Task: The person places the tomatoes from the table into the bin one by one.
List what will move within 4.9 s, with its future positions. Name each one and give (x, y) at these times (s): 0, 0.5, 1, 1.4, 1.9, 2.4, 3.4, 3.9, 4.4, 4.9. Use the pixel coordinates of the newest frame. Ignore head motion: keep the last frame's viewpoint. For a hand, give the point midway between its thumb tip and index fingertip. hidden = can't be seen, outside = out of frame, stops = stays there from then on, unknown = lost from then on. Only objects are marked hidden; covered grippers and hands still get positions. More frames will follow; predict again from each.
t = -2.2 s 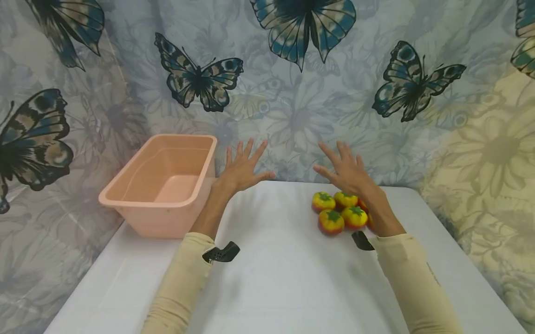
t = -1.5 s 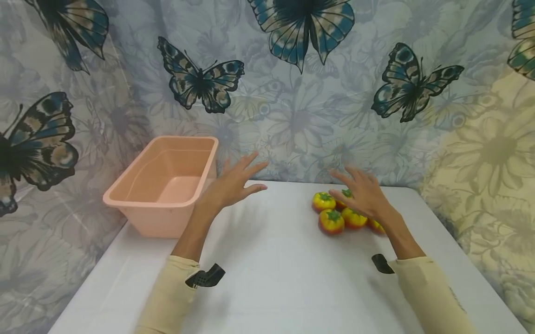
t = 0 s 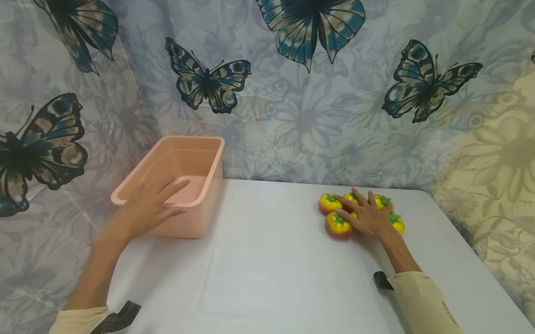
peach plastic bin: (172, 186) (173, 186) (173, 188) (183, 188) (200, 191) (234, 191) (279, 186) stops
left hand: (192, 197) (174, 212) (179, 215) (189, 218) (211, 221) (243, 219) (301, 212) stops

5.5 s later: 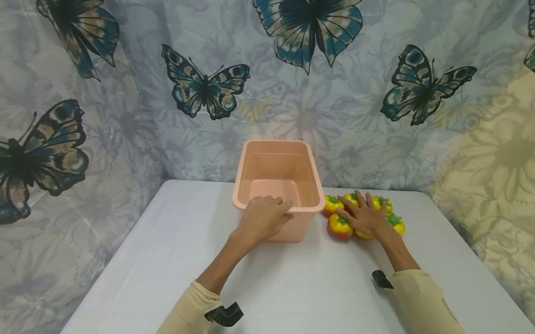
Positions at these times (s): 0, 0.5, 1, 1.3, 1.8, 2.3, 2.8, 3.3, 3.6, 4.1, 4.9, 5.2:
left hand: (296, 214) (299, 204) (258, 185) (256, 188) (255, 192) unknown
right hand: (346, 203) (350, 196) (376, 176) (384, 169) (384, 168) (385, 172) (393, 190) (399, 210) (400, 216) (405, 217) (401, 223) (403, 228)

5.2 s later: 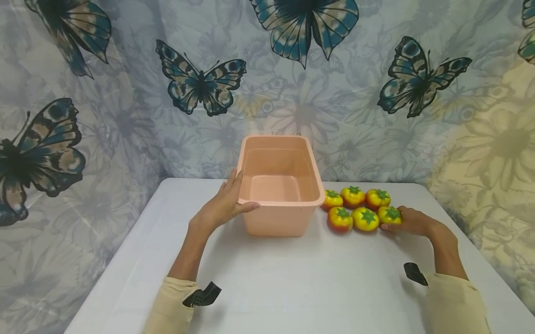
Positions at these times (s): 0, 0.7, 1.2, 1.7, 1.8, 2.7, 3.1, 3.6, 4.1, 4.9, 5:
yellow-red tomato: (390, 217) (400, 185) (394, 173) (384, 167) (382, 167) (355, 166) (349, 165) (339, 164) (330, 166) (295, 196) hidden
right hand: (400, 220) (411, 183) (400, 170) (390, 163) (389, 163) (361, 163) (355, 163) (345, 162) (337, 162) (305, 180) (304, 179)

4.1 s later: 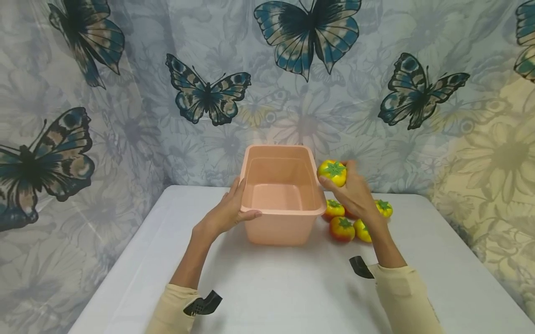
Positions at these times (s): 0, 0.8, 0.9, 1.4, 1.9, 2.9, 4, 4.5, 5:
yellow-red tomato: (332, 174) (297, 204) hidden hidden hidden hidden hidden hidden hidden
right hand: (338, 171) (307, 188) (306, 187) (308, 184) (312, 183) (311, 182) (370, 174) (389, 180) (392, 190)

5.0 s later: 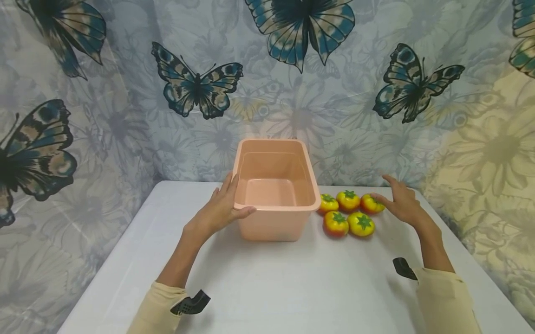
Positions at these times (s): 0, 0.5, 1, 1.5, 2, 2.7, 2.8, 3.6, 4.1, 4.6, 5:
yellow-red tomato: (372, 204) (372, 204) (372, 204) (383, 201) (384, 194) (379, 184) (377, 184) (346, 171) (323, 173) (313, 176) (309, 178)
right hand: (386, 185) (385, 197) (384, 202) (395, 201) (392, 193) (388, 182) (387, 181) (353, 164) (330, 166) (321, 168) (314, 170)

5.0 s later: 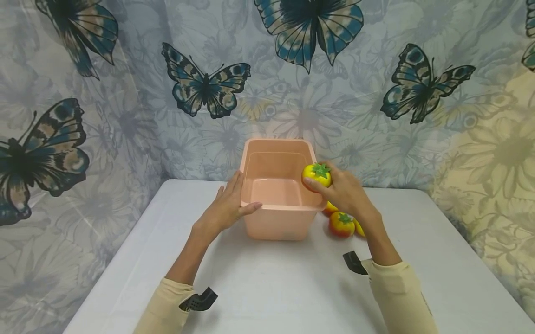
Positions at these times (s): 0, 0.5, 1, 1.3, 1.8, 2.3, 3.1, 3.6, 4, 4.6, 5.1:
yellow-red tomato: (317, 177) (310, 178) (299, 196) (290, 182) stops
yellow-red tomato: (362, 228) (362, 228) (362, 228) (362, 228) (362, 228) (362, 228) (362, 228) (366, 224) (367, 224) (367, 187) (350, 176)
right hand: (321, 170) (314, 172) (309, 179) (316, 179) (342, 174) (360, 185) (376, 222) (374, 226) (375, 228) (372, 187) (352, 175)

